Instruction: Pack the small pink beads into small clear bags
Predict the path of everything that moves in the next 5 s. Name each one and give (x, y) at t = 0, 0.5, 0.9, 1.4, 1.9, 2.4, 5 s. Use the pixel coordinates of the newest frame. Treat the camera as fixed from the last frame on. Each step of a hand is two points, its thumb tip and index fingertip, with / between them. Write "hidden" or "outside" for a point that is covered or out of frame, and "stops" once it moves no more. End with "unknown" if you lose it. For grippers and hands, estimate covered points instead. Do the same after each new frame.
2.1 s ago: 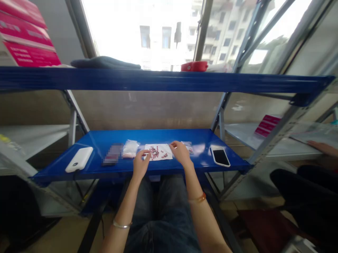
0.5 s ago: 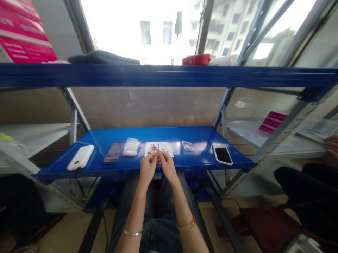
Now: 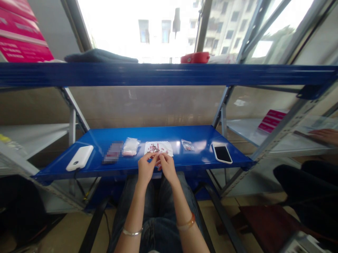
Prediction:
small clear zip bag: (162, 150) (156, 157) (156, 157) (158, 159) (158, 157) (164, 151) (173, 151)
right hand: (159, 154)/(156, 158) (157, 154)/(156, 160) (157, 155)/(157, 162) (158, 157)/(160, 164) (159, 156)/(161, 164) (162, 156)/(162, 161) (167, 151)/(173, 149)

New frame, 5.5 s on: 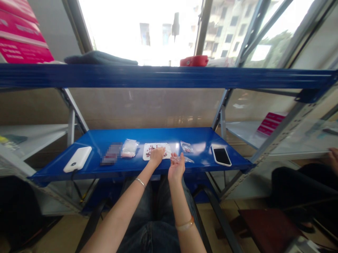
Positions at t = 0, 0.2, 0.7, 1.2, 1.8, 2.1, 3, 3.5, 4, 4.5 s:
small clear zip bag: (183, 159) (183, 159) (179, 154) (172, 154) (163, 150) (162, 150) (160, 153) stops
left hand: (165, 148)/(163, 152) (164, 149)/(162, 151) (163, 147)/(161, 147) (164, 158)/(165, 162) (156, 157)/(157, 161) (155, 157)/(155, 159) (154, 157)/(155, 159) (156, 159)/(157, 160) stops
right hand: (181, 154)/(180, 153) (182, 154)/(180, 154) (178, 155)/(177, 154) (173, 153)/(170, 152) (165, 155)/(162, 156) (163, 158)/(163, 161) (163, 159)/(164, 161) (163, 160)/(163, 162) (161, 160)/(162, 161) (161, 160)/(159, 159)

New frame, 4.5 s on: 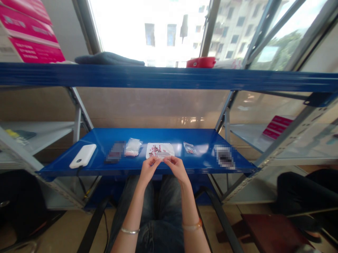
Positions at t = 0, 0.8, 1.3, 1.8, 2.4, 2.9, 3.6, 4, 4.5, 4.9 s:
small clear zip bag: (163, 153) (162, 154) (161, 152) (163, 150) (161, 152) (149, 152) (133, 144) stops
left hand: (161, 159)/(162, 159) (161, 158)/(161, 158) (161, 158)/(162, 153) (159, 158)/(159, 161) (158, 159)/(158, 161) (150, 154)/(148, 148) (128, 148)/(129, 142) (135, 142)/(139, 136) (136, 145)/(136, 141) (136, 140)/(133, 135)
right hand: (164, 159)/(163, 159) (163, 159)/(162, 159) (161, 161)/(160, 162) (163, 159)/(162, 160) (163, 160)/(162, 161) (154, 154)/(151, 158) (135, 152)/(134, 151) (135, 157)/(135, 156) (134, 158)/(133, 156) (175, 144)/(174, 137)

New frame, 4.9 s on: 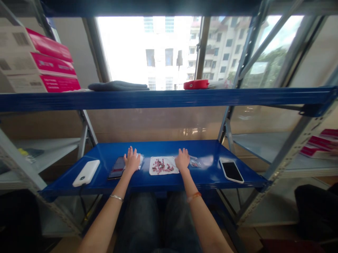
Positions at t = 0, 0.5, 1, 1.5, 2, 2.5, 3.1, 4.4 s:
small clear zip bag: (194, 162) (191, 161) (172, 175) (168, 172) (168, 172) (163, 182) (164, 180) (162, 173)
left hand: (139, 154)/(136, 149) (157, 158)/(155, 152) (168, 170)/(168, 171) (163, 170)/(161, 168) (164, 173)/(163, 175) (166, 174)/(163, 180) (168, 177)/(163, 182) (161, 175)/(165, 171)
right hand: (178, 157)/(177, 150) (190, 158)/(189, 157) (173, 168)/(171, 169) (172, 168)/(171, 167) (174, 167)/(176, 166) (169, 169)/(168, 179) (165, 176)/(162, 183) (164, 171)/(166, 178)

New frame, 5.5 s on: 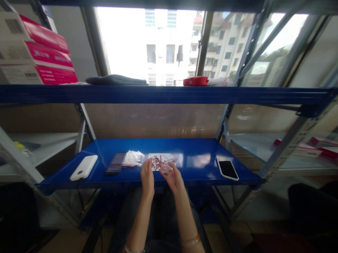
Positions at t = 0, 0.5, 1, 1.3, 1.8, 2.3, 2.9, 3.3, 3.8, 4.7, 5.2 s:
small clear zip bag: (167, 166) (162, 165) (165, 164) (175, 165) (184, 168) (180, 169) (169, 170) (159, 169) (164, 162) stops
handful of pink beads: hidden hidden (159, 176) (156, 164) hidden hidden hidden hidden hidden hidden hidden
left hand: (152, 162)/(154, 160) (156, 169)/(159, 161) (157, 170)/(160, 167) (154, 159)/(158, 165) (168, 159)/(167, 163) (167, 158)/(167, 160) (164, 162)/(163, 162) (152, 160)/(152, 161) (161, 166)/(161, 168) (158, 166)/(158, 167) (161, 168)/(162, 170)
right hand: (168, 163)/(168, 161) (156, 171)/(165, 157) (162, 164)/(171, 158) (177, 162)/(177, 162) (187, 164)/(184, 164) (182, 165)/(180, 164) (171, 165)/(171, 164) (162, 171)/(161, 172) (167, 165)/(167, 165) (167, 166)/(167, 170) (164, 169)/(164, 172)

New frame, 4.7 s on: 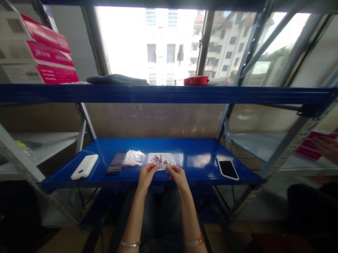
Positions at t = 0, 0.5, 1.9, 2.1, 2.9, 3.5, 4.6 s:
small clear zip bag: (163, 162) (162, 163) (143, 152) (137, 156) stops
left hand: (159, 166)/(158, 166) (161, 168)/(162, 169) (143, 159)/(140, 152) (136, 160)/(134, 152) (144, 163)/(148, 170) (153, 177)/(155, 174) (153, 177)/(155, 173)
right hand: (167, 166)/(167, 170) (164, 168)/(164, 171) (160, 166)/(160, 166) (157, 169)/(156, 168) (174, 163)/(170, 169) (174, 166)/(171, 174) (211, 150)/(225, 143)

